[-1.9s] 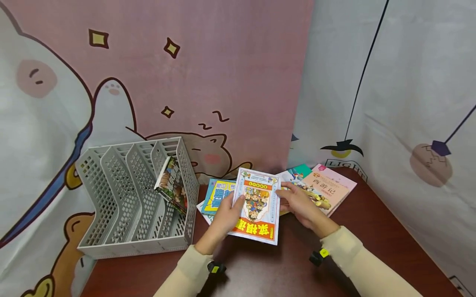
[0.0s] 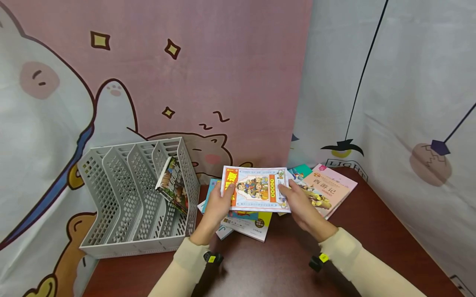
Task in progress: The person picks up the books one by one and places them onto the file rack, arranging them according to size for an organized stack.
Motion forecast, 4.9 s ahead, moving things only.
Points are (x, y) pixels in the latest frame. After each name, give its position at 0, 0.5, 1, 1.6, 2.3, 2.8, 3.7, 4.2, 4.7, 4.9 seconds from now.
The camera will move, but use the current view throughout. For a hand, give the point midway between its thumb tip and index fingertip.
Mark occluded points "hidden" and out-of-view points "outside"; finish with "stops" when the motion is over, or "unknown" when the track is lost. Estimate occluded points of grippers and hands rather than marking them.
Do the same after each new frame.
white book with red title banner: (256, 189) (254, 195) (260, 215) (257, 202) (247, 205) (236, 203) (182, 198) (167, 198) (152, 199) (147, 199)
left hand: (235, 185) (235, 187) (244, 194) (234, 182) (241, 184) (232, 184) (177, 181) (160, 185) (142, 186) (137, 187)
right hand: (282, 181) (283, 183) (271, 205) (271, 195) (261, 204) (253, 212) (220, 227) (187, 231) stops

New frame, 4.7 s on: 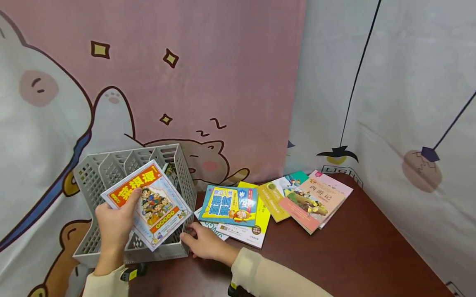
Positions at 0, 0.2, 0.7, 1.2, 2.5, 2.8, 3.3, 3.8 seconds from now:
white book with red title banner: (149, 205) (143, 205) (128, 208) (121, 208) (149, 183) (151, 185) (152, 186) (145, 191)
left hand: (139, 192) (133, 192) (117, 196) (110, 196) (154, 184) (155, 182) (160, 185) (148, 177)

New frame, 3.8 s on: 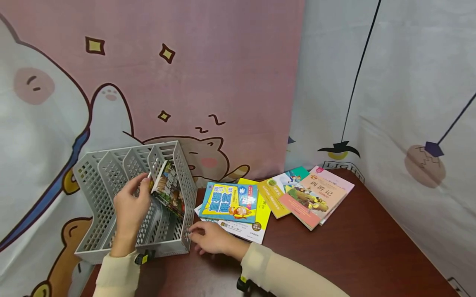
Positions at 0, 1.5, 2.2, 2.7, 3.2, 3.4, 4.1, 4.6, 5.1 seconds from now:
blue and yellow cartoon book: (230, 202) (231, 202) (231, 202) (231, 201) (235, 196) (239, 194) (241, 197) (241, 204) (242, 215)
left hand: (146, 175) (218, 198) (213, 201) (215, 202) (212, 196) (211, 191) (217, 192) (219, 192) (226, 195)
right hand: (189, 237) (258, 199) (259, 196) (254, 192) (259, 186) (263, 182) (267, 184) (263, 187) (258, 202)

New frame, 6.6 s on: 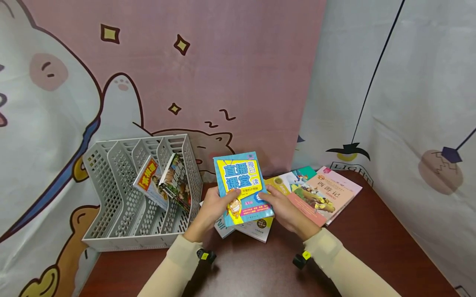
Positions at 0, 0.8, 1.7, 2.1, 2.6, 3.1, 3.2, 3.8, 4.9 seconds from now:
blue and yellow cartoon book: (243, 189) (248, 192) (245, 195) (239, 200) (224, 197) (199, 194) (193, 194) (162, 197) (127, 202)
left hand: (242, 189) (246, 194) (233, 180) (234, 181) (221, 181) (195, 178) (189, 179) (155, 183) (117, 188)
right hand: (260, 191) (260, 184) (257, 186) (252, 190) (242, 205) (230, 218) (227, 218) (198, 224) (189, 222)

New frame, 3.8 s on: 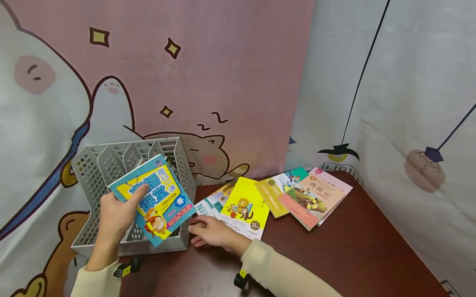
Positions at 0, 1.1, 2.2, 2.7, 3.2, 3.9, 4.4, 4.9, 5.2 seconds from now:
blue and yellow cartoon book: (154, 200) (117, 206) (125, 172) (136, 172) (143, 176) (149, 187) stops
left hand: (147, 186) (107, 193) (115, 164) (132, 165) (140, 178) (150, 186) (152, 186) (153, 175) (164, 179)

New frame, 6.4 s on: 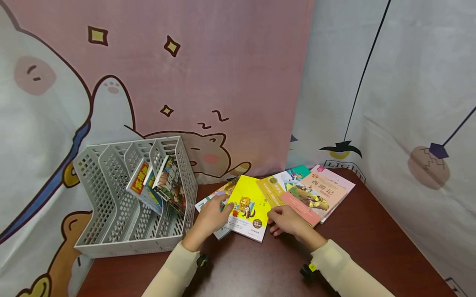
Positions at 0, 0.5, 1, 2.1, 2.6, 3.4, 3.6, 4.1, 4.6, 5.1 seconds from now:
yellow book with lion picture: (246, 208) (247, 208) (247, 207) (238, 191) (248, 183) (245, 191) (242, 194) (237, 197) (233, 196) (212, 191)
left hand: (233, 200) (230, 206) (233, 206) (222, 193) (234, 195) (224, 182) (215, 171) (222, 169) (225, 172) (207, 174)
right hand: (270, 217) (270, 223) (271, 221) (255, 208) (265, 186) (263, 189) (260, 190) (257, 192) (253, 195) (243, 212)

